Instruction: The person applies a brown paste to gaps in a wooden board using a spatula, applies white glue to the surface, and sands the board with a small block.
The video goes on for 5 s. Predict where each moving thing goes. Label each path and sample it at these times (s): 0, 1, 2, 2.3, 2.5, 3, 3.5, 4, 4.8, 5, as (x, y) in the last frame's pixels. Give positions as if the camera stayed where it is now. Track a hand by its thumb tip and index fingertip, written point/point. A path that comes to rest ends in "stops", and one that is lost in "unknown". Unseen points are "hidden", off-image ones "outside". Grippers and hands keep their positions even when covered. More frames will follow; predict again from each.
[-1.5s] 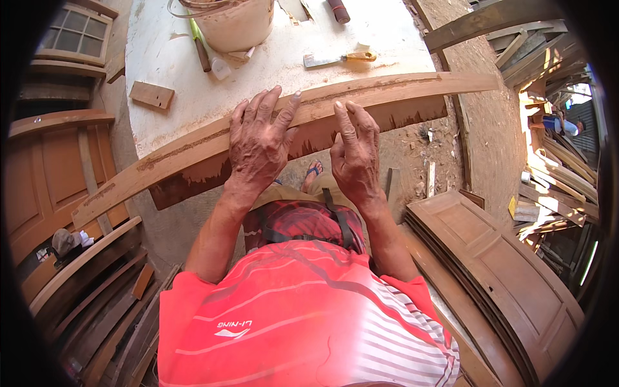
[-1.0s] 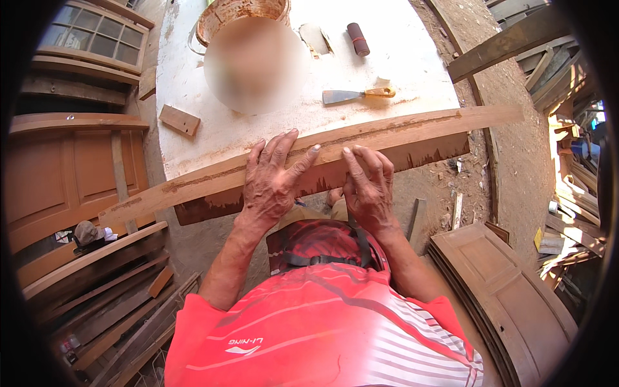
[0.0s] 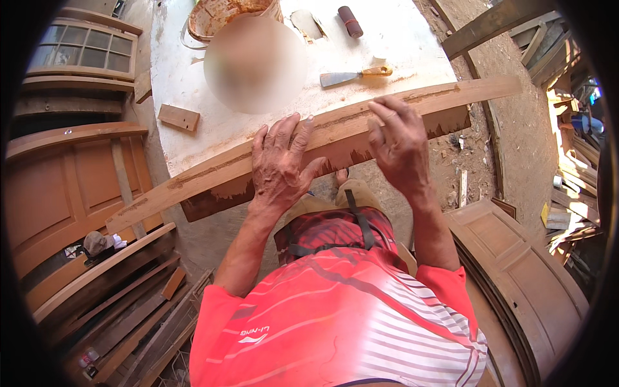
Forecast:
long wooden board: (311, 132) (309, 141) (299, 138) stops
small white glue bottle: (379, 54) (404, 36) (397, 163) (394, 162) (393, 161) stops
right hand: (373, 122)/(375, 102) (401, 40)/(401, 39) (395, 167)/(398, 160) unknown

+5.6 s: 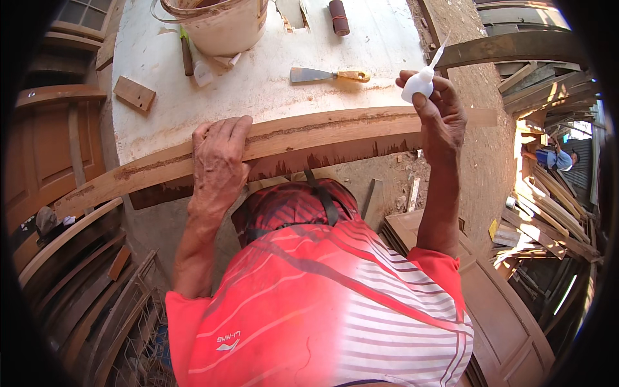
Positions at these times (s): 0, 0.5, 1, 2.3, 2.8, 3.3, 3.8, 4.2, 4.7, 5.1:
long wooden board: (276, 135) (292, 167) (278, 175) (279, 144) (266, 145) (262, 121) (266, 93) (281, 91) (292, 116) (292, 116)
small white glue bottle: (419, 86) (395, 48) (388, 47) (379, 47) stops
putty knife with yellow handle: (332, 75) (332, 75) (332, 75) (332, 75) (326, 72) (451, 101) (405, 208) (431, 206) (457, 138) (444, 120)
left hand: (239, 154)/(249, 116) (246, 178)/(249, 156) (251, 184)/(253, 167) (233, 160)/(245, 124) (235, 152)/(242, 118) (251, 154)/(234, 121) (248, 142)/(234, 118) (246, 140)/(239, 94) (254, 128)/(223, 100) (223, 109)/(199, 96)
right hand: (416, 94)/(417, 76) (390, 55)/(390, 48) (394, 58)/(397, 51) (378, 136)/(390, 113) (343, 76)/(346, 70) (444, 115)/(442, 104) (400, 218)/(407, 203) (427, 211)/(433, 197) (458, 146)/(454, 131) (454, 129)/(441, 116)

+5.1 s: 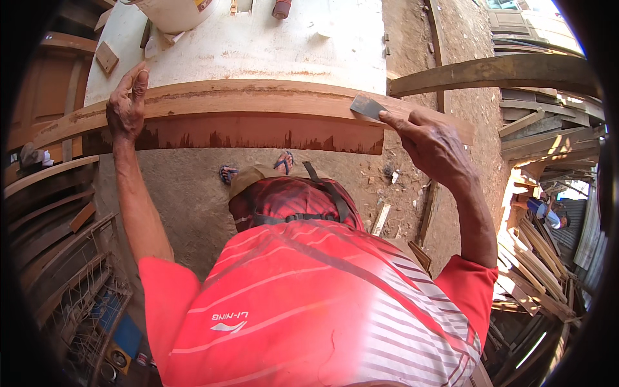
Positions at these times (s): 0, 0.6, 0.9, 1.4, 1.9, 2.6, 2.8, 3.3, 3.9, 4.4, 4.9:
putty knife with yellow handle: (383, 116) (370, 107) (372, 111) (368, 116) (331, 99) (307, 108) (363, 117) (337, 101) (292, 98) (263, 96) (211, 96)
left hand: (144, 74)/(142, 63) (147, 75)/(142, 69) (146, 75)/(140, 69) (142, 77)/(140, 72) (141, 77)/(138, 73) (120, 91)/(124, 85) (126, 85)/(132, 81) (128, 83)/(129, 83) (134, 79)/(136, 75) (132, 78)/(134, 69) (106, 101)/(115, 71)
right hand: (404, 134)/(387, 115) (403, 127)/(376, 105) (405, 128)/(372, 105) (404, 137)/(371, 112) (372, 112)/(329, 93) (329, 122)/(323, 110) (374, 134)/(361, 116) (355, 122)/(341, 105) (328, 127)/(296, 94) (300, 110)/(256, 93) (258, 99)/(215, 90)

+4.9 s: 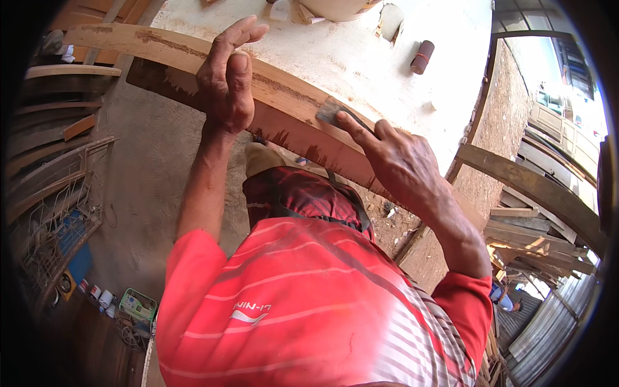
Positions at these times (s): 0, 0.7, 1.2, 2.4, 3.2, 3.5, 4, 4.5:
putty knife with yellow handle: (344, 119) (335, 114) (297, 89) (118, 21) (268, 77) (258, 70) (115, 26) (88, 16)
left hand: (238, 55)/(253, 18) (229, 153)/(244, 135) (198, 158)/(211, 150) (182, 63)/(154, 61) (168, 60)/(157, 52) (156, 63)/(154, 52) (142, 54)/(123, 51) (141, 33)/(113, 42)
right hand: (380, 146)/(350, 116) (368, 137)/(335, 104) (337, 108)/(291, 80) (132, 13)/(115, 19) (302, 85)/(252, 66) (292, 91)/(252, 65) (129, 21)/(111, 22) (97, 11)/(89, 16)

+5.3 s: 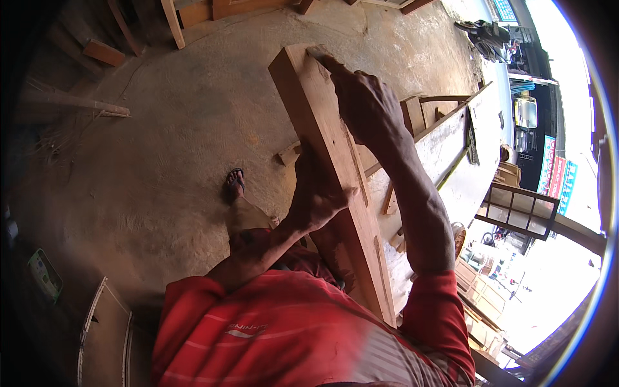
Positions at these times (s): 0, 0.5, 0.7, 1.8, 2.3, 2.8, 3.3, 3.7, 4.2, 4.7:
long wooden board: (358, 215) (358, 215) (358, 215) (358, 215) (358, 215) (358, 215) (358, 215) (358, 215) (365, 262) (345, 277)
putty knife with yellow handle: (327, 60) (342, 100) (335, 90) (333, 91) (335, 95) (328, 65) (398, 280) (385, 319) (370, 312) (347, 338)
left hand: (349, 192)/(317, 142) (355, 192)/(324, 144) (352, 192)/(318, 145) (353, 193)/(319, 144) (352, 192)/(316, 146) (357, 192)/(320, 142) (331, 182)/(287, 138) (348, 246)/(398, 220) (343, 231)/(368, 210) (318, 236)/(347, 234)
right hand: (350, 81)/(324, 59) (351, 116)/(336, 88) (349, 116)/(334, 87) (352, 117)/(338, 90) (352, 114)/(336, 94) (343, 80)/(324, 59) (404, 293)/(399, 280) (385, 325)/(383, 319) (357, 320)/(375, 313) (361, 340)/(355, 333)

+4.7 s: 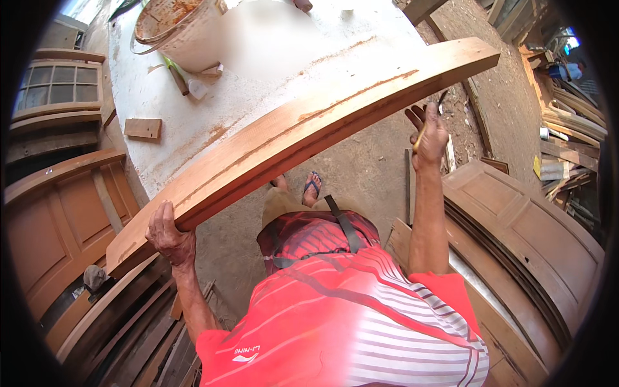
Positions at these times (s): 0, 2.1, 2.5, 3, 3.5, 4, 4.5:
long wooden board: (285, 135) (324, 106) stops
putty knife with yellow handle: (424, 128) (412, 77) (418, 71) (382, 76) (378, 83) (362, 87) (300, 115)
left hand: (192, 213)/(169, 202) (222, 127)/(204, 125) (222, 120)/(213, 128) (208, 123)/(203, 131) (204, 128)/(198, 136) (198, 125)/(192, 134) (181, 158)/(178, 147)
right hand: (433, 104)/(421, 107) (432, 78)/(408, 75) (438, 72)/(413, 70) (412, 73)/(384, 74) (407, 78)/(376, 81) (377, 79)/(350, 90) (325, 98)/(295, 117)

